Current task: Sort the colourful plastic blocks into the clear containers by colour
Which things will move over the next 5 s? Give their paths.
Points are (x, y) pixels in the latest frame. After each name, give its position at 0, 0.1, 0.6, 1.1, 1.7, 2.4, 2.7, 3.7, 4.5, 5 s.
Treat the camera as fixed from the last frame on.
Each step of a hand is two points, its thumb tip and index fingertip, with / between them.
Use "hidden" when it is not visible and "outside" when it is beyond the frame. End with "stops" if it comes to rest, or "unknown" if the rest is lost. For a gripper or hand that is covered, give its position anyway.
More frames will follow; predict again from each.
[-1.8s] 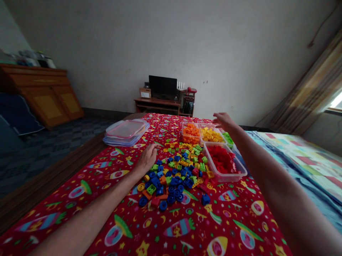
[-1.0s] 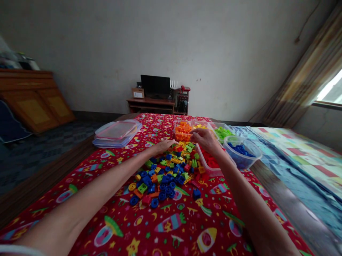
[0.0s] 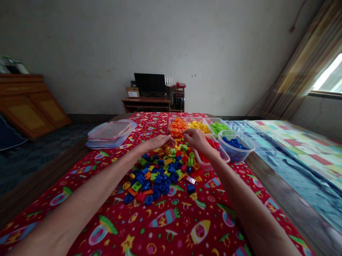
handful of yellow blocks: hidden hidden hidden hidden (154, 149) (157, 145) (155, 143) (189, 122) hidden hidden
left hand: (172, 136)/(175, 146) (172, 140)/(173, 145) (168, 154)/(171, 150) (158, 142)/(158, 147) (157, 151)/(160, 150) (166, 147)/(163, 147) (159, 135)/(162, 140) (155, 134)/(155, 130) (154, 154)/(161, 152) (154, 152)/(158, 152)
right hand: (186, 135)/(181, 136) (185, 138)/(179, 139) (180, 152)/(174, 152) (178, 143)/(175, 142) (176, 145)/(172, 145) (167, 147)/(163, 143) (168, 140)/(165, 143) (187, 124)/(187, 124) (173, 145)/(169, 145) unknown

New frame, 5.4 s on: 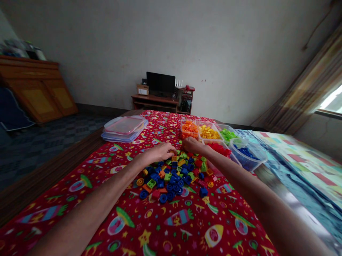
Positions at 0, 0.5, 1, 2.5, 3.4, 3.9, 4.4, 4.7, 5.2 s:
handful of yellow blocks: hidden hidden hidden (168, 150) (174, 140) (183, 147) (212, 125) hidden hidden
left hand: (173, 155)/(176, 156) (176, 158)/(175, 160) (167, 150)/(168, 153) (170, 154)/(168, 154) (176, 144)/(177, 143) (180, 140)/(181, 135) (173, 147)/(176, 148) (170, 153)/(173, 150) (163, 148)/(166, 147)
right hand: (187, 147)/(184, 150) (205, 124)/(202, 122) (182, 156)/(179, 157) (179, 154)/(179, 153) (183, 139)/(179, 143) (179, 137)/(180, 140) (210, 119)/(210, 121) (197, 125)/(196, 127) (171, 154)/(172, 153)

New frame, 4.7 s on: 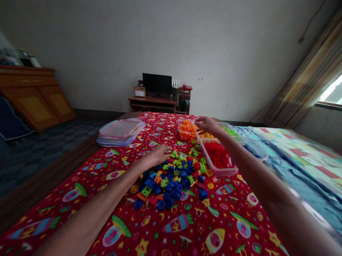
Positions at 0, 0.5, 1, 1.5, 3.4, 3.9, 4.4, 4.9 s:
left hand: (168, 155)/(172, 152) (160, 150)/(164, 149) (160, 150)/(164, 150) (158, 150)/(164, 149) (157, 150)/(161, 148) (169, 204)/(169, 169) (175, 146)/(175, 142) (170, 158)/(171, 155)
right hand: (194, 125)/(193, 127) (169, 156)/(170, 155) (174, 158)/(172, 156) (168, 156)/(168, 154) (193, 175)/(184, 163) (182, 186)/(173, 172) (188, 146)/(183, 144) (181, 164)/(173, 160)

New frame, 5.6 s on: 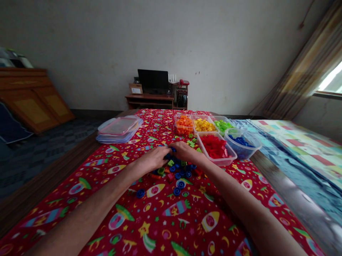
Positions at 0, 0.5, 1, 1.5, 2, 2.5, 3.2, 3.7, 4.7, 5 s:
handful of blue blocks: (167, 156) (166, 150) (168, 155) (163, 143) (173, 144) hidden hidden hidden hidden hidden
left hand: (166, 158)/(170, 156) (168, 154)/(170, 153) (168, 159)/(173, 156) (172, 146)/(172, 145) (175, 147)/(177, 134) (163, 134)/(166, 125) (156, 147)/(160, 145) (160, 153)/(164, 148) (160, 155)/(165, 151) (161, 152)/(166, 148)
right hand: (174, 153)/(169, 152) (189, 147)/(182, 146) (184, 150)/(179, 147) (180, 142)/(178, 141) (171, 142)/(170, 145) unknown

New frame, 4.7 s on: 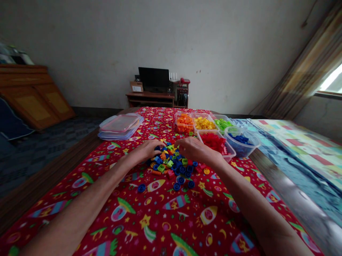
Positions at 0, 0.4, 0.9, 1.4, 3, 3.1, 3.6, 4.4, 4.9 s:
handful of blue blocks: hidden (159, 146) (164, 154) (164, 154) (175, 150) (180, 140) hidden hidden hidden
left hand: (160, 152)/(165, 148) (161, 149)/(166, 145) (170, 157)/(171, 160) (166, 158)/(171, 159) (173, 140)/(171, 124) (168, 135)/(165, 120) (163, 142)/(165, 138) (184, 170)/(189, 166) (166, 143)/(168, 144)
right hand: (183, 152)/(175, 151) (173, 166)/(170, 166) (179, 161)/(176, 163) (174, 169)/(172, 170) (171, 136)/(172, 142) (178, 129)/(180, 135) (234, 125)/(234, 125) (204, 130)/(200, 132) (214, 167)/(204, 165)

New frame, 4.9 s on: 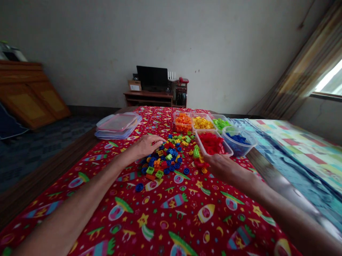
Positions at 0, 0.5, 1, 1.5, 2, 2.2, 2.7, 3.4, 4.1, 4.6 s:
round orange block: (204, 170) (195, 168) (185, 167) stops
small green block: hidden hidden hidden hidden hidden hidden hidden (169, 146) (173, 148) (176, 149)
left hand: (164, 143)/(166, 144) (150, 182)/(156, 150) (169, 171)/(165, 144) (169, 147)/(173, 146) (168, 143)/(171, 140) (166, 156)/(169, 156) (166, 158)/(174, 157) (177, 151)/(178, 146) (178, 141)/(184, 147) (178, 142)/(181, 145)
right hand: (212, 166)/(202, 165) (191, 167)/(177, 160) (186, 161)/(176, 153) (184, 149)/(177, 149) (175, 157)/(173, 156) (176, 161)/(175, 157) (178, 152)/(180, 152) (192, 136)/(193, 137) (177, 150)/(174, 146) (184, 141)/(183, 143)

